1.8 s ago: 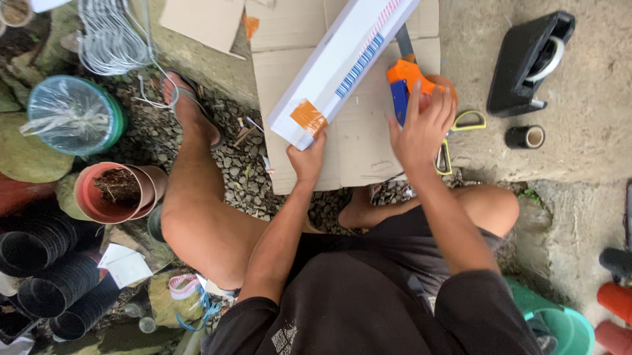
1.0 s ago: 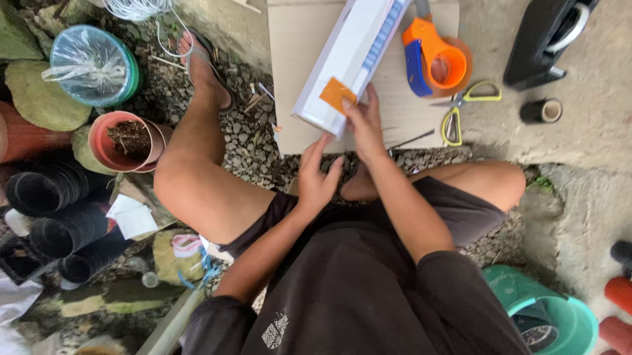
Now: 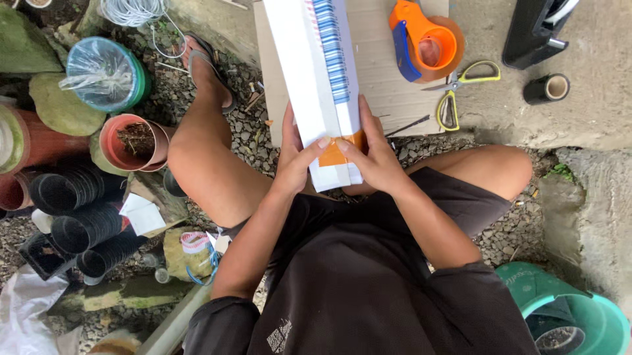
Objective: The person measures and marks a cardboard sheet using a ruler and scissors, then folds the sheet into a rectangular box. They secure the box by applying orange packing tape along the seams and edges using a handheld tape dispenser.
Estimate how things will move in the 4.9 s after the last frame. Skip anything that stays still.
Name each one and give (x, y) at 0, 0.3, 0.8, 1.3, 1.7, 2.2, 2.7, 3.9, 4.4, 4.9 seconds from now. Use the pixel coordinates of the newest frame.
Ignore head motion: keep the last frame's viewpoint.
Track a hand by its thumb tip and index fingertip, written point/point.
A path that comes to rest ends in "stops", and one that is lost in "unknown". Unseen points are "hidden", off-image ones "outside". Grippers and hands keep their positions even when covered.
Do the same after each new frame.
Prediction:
long white cardboard box: (314, 64) (316, 50) (315, 53) (306, 37) (273, 12) (249, 15) (302, 26) (320, 58) (317, 47) (316, 46)
left hand: (325, 140)/(298, 98) (321, 132)/(295, 91) (323, 128)/(293, 85) (299, 88)/(312, 74) (273, 67)/(307, 46) (301, 94)/(268, 65) (290, 58)/(271, 51) (319, 106)/(329, 104) (318, 106)/(326, 106) (326, 94)/(334, 99)
right hand: (343, 145)/(363, 99) (342, 145)/(365, 97) (349, 135)/(366, 95) (361, 130)/(368, 80) (355, 150)/(362, 126) (347, 119)/(345, 100) (330, 85)/(330, 78) (355, 112)/(351, 113) (368, 104)/(369, 101) (399, 61)/(427, 39)

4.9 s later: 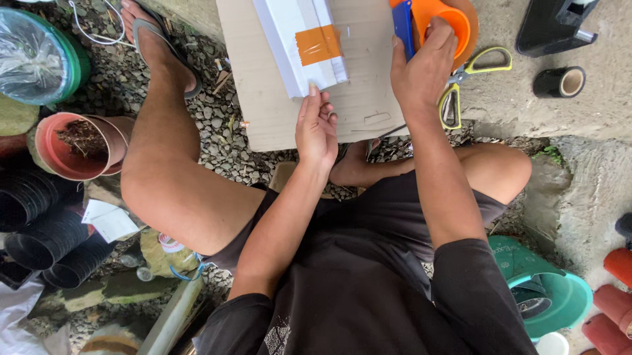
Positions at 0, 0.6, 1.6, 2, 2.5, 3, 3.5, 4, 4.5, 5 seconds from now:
long white cardboard box: (295, 25) (296, 26) outside outside outside (305, 87) (323, 109) (326, 171) (312, 211) (293, 121)
left hand: (310, 87)/(320, 90) (307, 78)/(316, 82) (310, 26)/(260, 9) (308, 30)/(262, 17) (291, 61)/(263, 44) (192, 192)/(203, 126) (249, 195)/(257, 118) (281, 243)/(292, 132) (262, 260)/(267, 157) (273, 165)/(292, 63)
right hand: (396, 41)/(432, 16) (399, 32)/(433, 23) (327, 27)/(334, 22) (328, 46)/(335, 27) (313, 82)/(329, 58) (494, 13)/outside (351, 124)/(380, 90) (291, 232)/(295, 196) (299, 275)/(329, 204) (362, 145)/(361, 126)

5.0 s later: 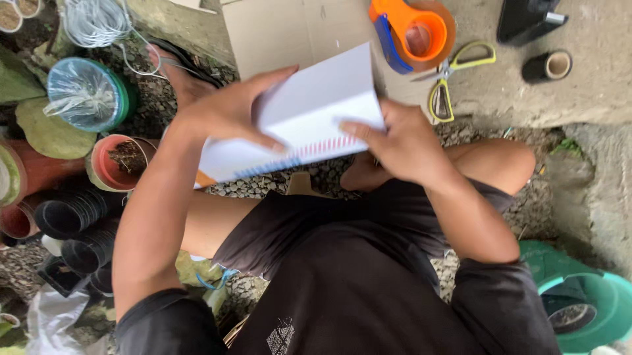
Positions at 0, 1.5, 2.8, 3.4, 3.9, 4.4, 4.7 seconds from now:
long white cardboard box: (294, 120) (272, 74) (267, 67) (268, 62) (271, 55) (275, 48) (275, 48)
orange and blue tape dispenser: (413, 34) (413, 34) (413, 34) (417, 4) (396, 85) (361, 105) (354, 135)
left hand: (276, 156)/(289, 70) (315, 80)/(309, 30) (327, 134)/(318, 119) (307, 81)/outside (313, 69)/outside (312, 71)/outside (293, 94)/(308, 83)
right hand: (349, 129)/(350, 115) (360, 85)/(380, 56) (343, 109)/(361, 78) (388, 9)/outside (392, 94)/(398, 82) (351, 132)/(366, 107) (346, 165)/(365, 132)

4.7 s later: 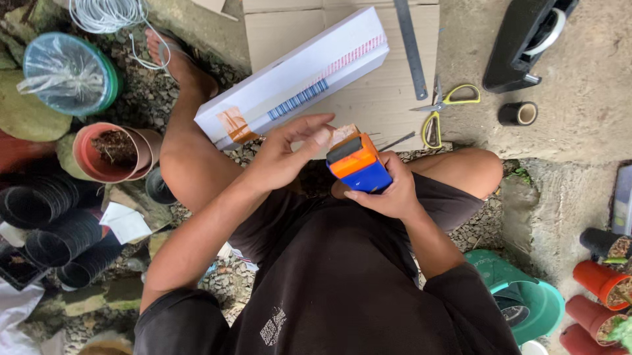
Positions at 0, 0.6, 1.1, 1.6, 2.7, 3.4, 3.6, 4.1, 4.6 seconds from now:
orange and blue tape dispenser: (357, 166) (339, 154) (328, 114) (328, 119) (327, 119) (336, 146) (335, 143) (329, 128) (330, 125)
left hand: (320, 135)/(330, 123) (292, 85)/(294, 85) (297, 34)/(292, 38) (305, 42)/(294, 42) (302, 114)/(294, 53) (305, 113)/(294, 53) (305, 112)/(294, 54) (301, 119)/(293, 52) (303, 114)/(294, 46)
right hand: (351, 193)/(370, 167) (331, 179)/(352, 160) (318, 134)/(336, 127) (320, 139)/(337, 128) (319, 140)/(343, 108) (327, 168)/(351, 130) (327, 163)/(350, 128) (322, 149)/(345, 122) (322, 145)/(344, 117)

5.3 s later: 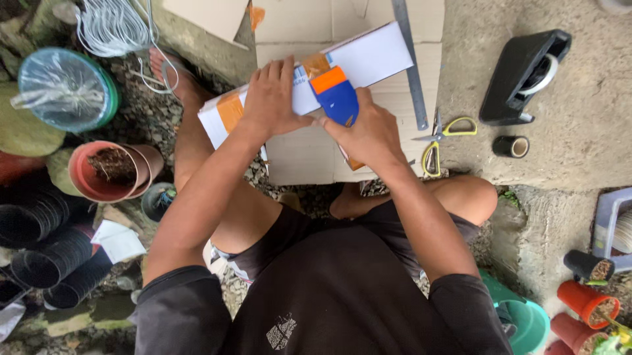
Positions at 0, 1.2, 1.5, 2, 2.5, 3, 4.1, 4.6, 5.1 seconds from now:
long white cardboard box: (306, 85) (309, 95) (309, 95) (304, 85) (302, 82) (294, 77) (295, 84) (313, 97) (298, 89)
orange and blue tape dispenser: (337, 101) (350, 153) (346, 146) (343, 129) (323, 76) (318, 71) (335, 138) (341, 118) (326, 85)
left hand: (313, 126)/(290, 53) (313, 120)/(291, 72) (312, 121)/(290, 73) (300, 114)/(291, 58) (295, 83)/(276, 27) (301, 110)/(278, 30) (300, 115)/(281, 40) (302, 114)/(294, 68) (309, 123)/(282, 51)
right hand: (324, 122)/(352, 97) (340, 175)/(368, 153) (337, 166)/(364, 147) (331, 149)/(357, 127) (306, 96)/(341, 80) (307, 91)/(340, 70) (325, 158)/(351, 144) (328, 140)/(355, 122) (313, 103)/(346, 89)

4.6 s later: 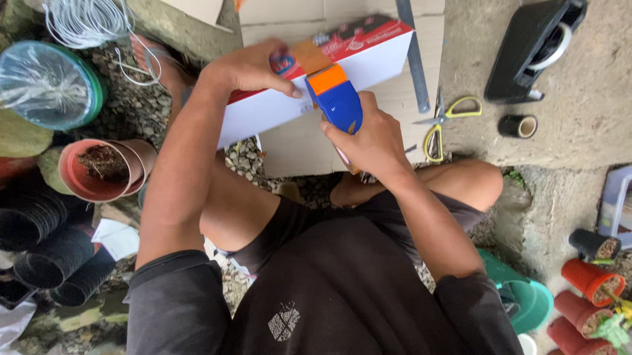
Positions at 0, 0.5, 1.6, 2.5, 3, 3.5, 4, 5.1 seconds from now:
long white cardboard box: (306, 79) (289, 72) (294, 80) (296, 86) (295, 81) (295, 81) (286, 57) (329, 93)
orange and blue tape dispenser: (336, 101) (319, 65) (339, 125) (344, 141) (342, 149) (339, 129) (394, 100) (402, 112)
left hand: (295, 98)/(285, 49) (303, 108)/(269, 30) (308, 104)/(274, 35) (296, 111)/(283, 49) (297, 108)/(283, 46) (298, 107)/(283, 42) (295, 89)/(258, 11) (310, 104)/(283, 59)
right hand: (324, 125)/(351, 105) (305, 86)/(340, 69) (330, 144)/(357, 128) (336, 163)/(362, 147) (334, 170)/(359, 153) (327, 140)/(350, 125) (377, 125)/(416, 94) (340, 124)/(365, 74)

